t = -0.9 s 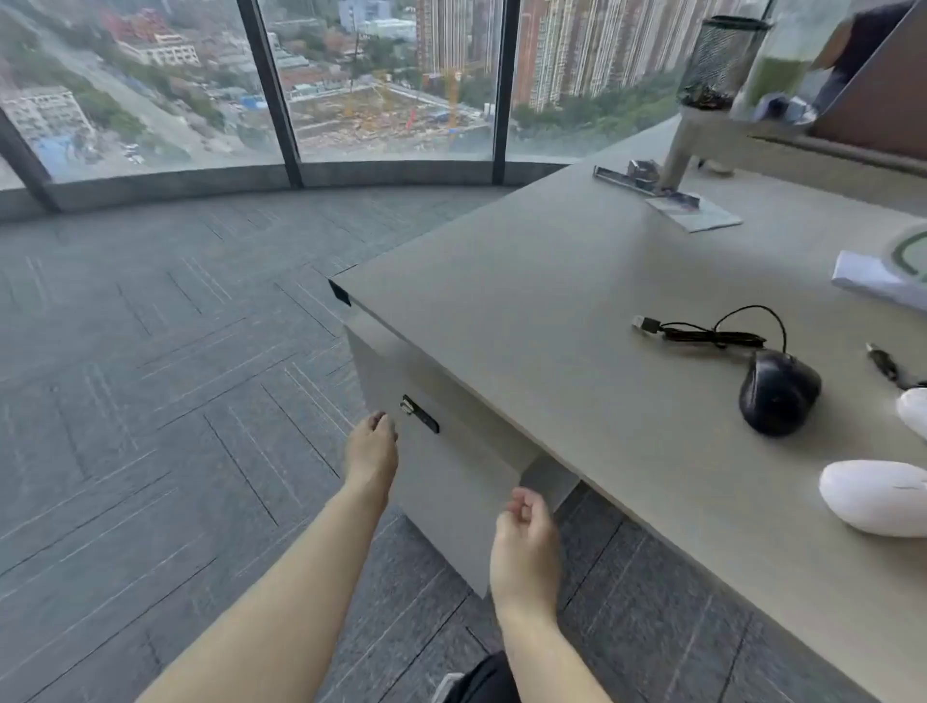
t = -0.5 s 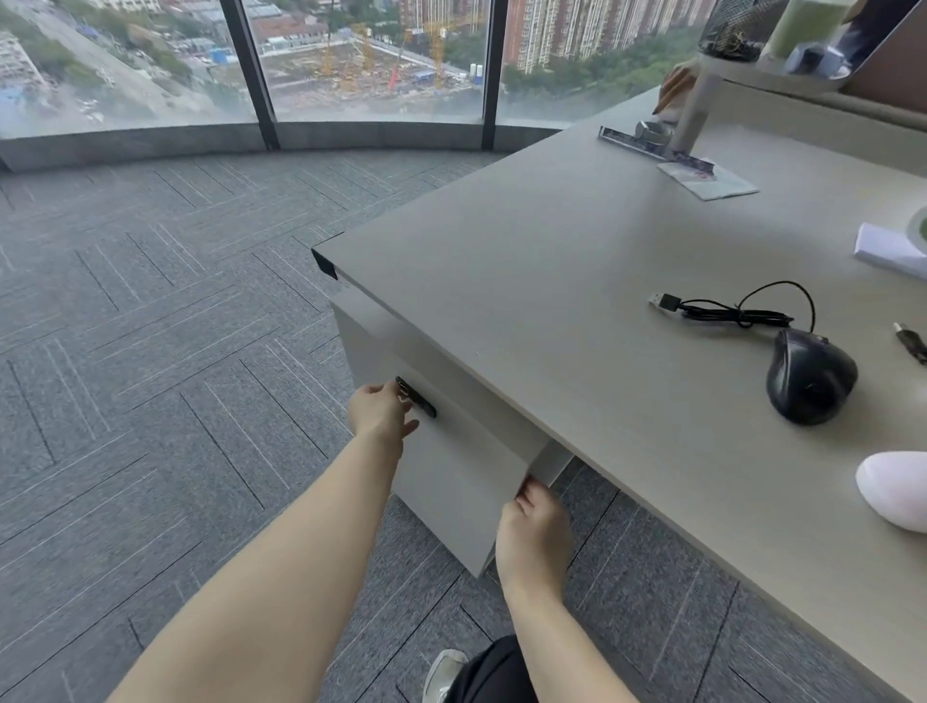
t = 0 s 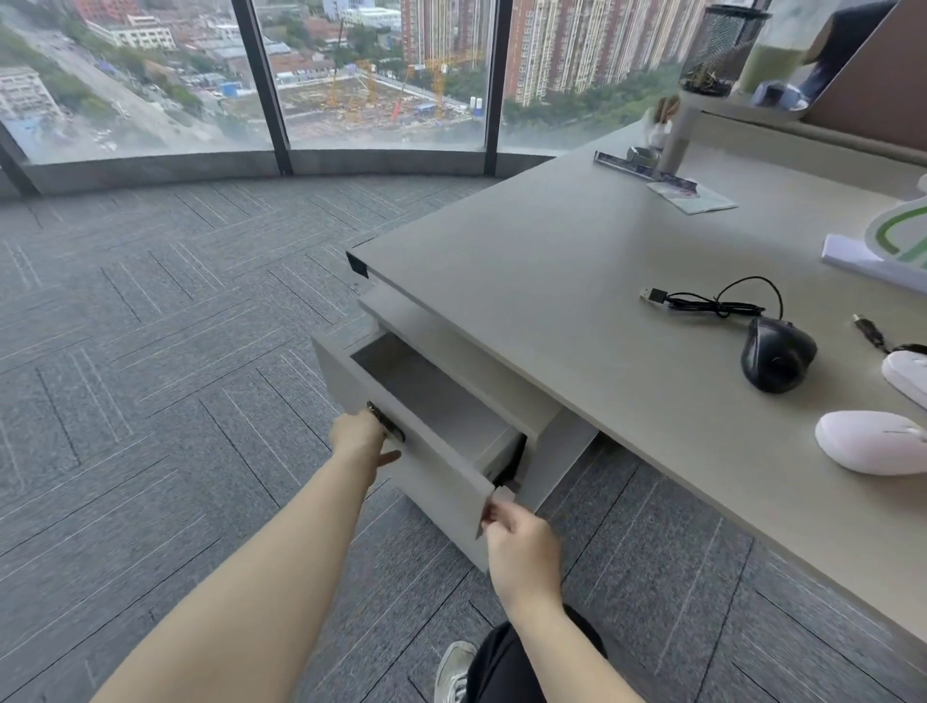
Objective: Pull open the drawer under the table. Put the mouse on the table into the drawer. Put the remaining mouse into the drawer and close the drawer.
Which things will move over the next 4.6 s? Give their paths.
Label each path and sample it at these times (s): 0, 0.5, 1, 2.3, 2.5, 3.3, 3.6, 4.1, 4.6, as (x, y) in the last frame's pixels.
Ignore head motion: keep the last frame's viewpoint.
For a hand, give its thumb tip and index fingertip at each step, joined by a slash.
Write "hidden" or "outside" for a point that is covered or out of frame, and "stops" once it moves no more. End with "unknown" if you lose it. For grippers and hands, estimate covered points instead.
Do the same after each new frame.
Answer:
light grey desk drawer: (420, 420) (348, 502) (335, 490) stops
black wired mouse: (778, 354) (778, 354) (778, 354) (701, 272) (548, 202) (349, 442) (357, 452) (344, 469) (344, 469)
pinkish white wireless mouse: (873, 442) (873, 442) (873, 442) (853, 451) (655, 398) (421, 466) (422, 471) (429, 468) (435, 466)
left hand: (374, 423)/(376, 418) (206, 542)/(222, 528) (204, 483)/(195, 452) (717, 294)/(681, 251) (569, 227)/(530, 174) (361, 452)/(342, 429) (365, 469)/(348, 439) (616, 322)/(628, 306) outside
right hand: (493, 526)/(468, 516) (363, 691)/outside (420, 605)/(394, 583) (818, 473)/(826, 426) (623, 430)/(629, 356) (416, 495)/(418, 438) (408, 493)/(420, 434) (749, 363)/(720, 352) outside

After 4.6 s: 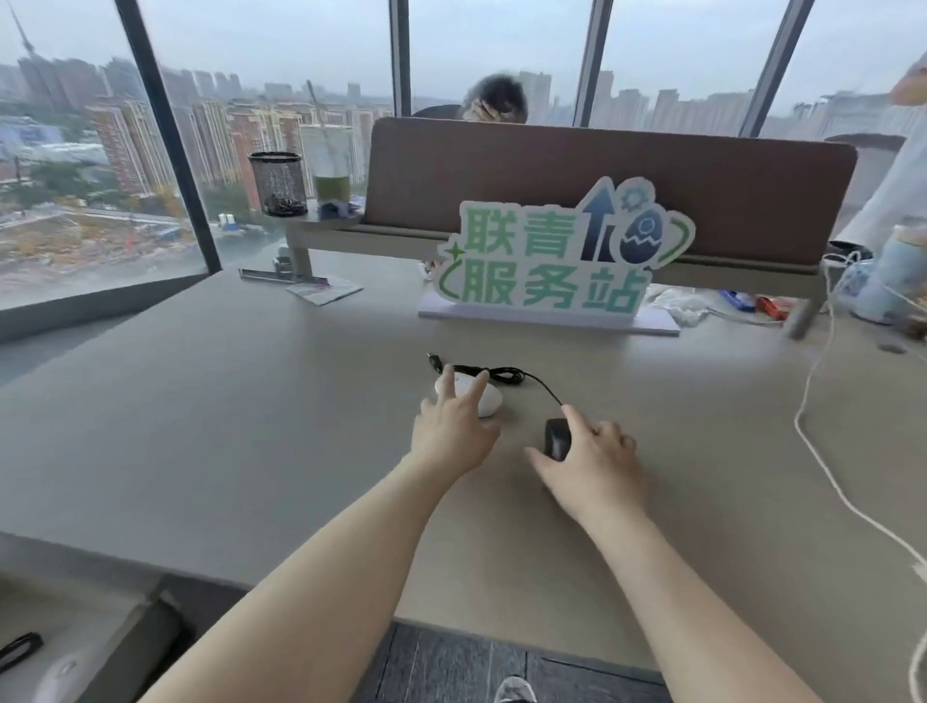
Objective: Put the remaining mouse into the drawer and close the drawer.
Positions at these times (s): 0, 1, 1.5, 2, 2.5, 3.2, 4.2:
light grey desk drawer: (72, 645) (72, 645) (72, 645) (72, 645) (72, 645) outside (128, 589)
white wireless mouse: (469, 394) outside outside outside outside outside hidden
black wired mouse: (565, 442) (92, 436) outside outside outside outside hidden
left hand: (490, 421)/(486, 370) outside outside outside outside outside outside/(31, 609)
right hand: (529, 447)/(566, 409) (109, 456)/(95, 355) outside outside outside outside (132, 642)/(213, 594)

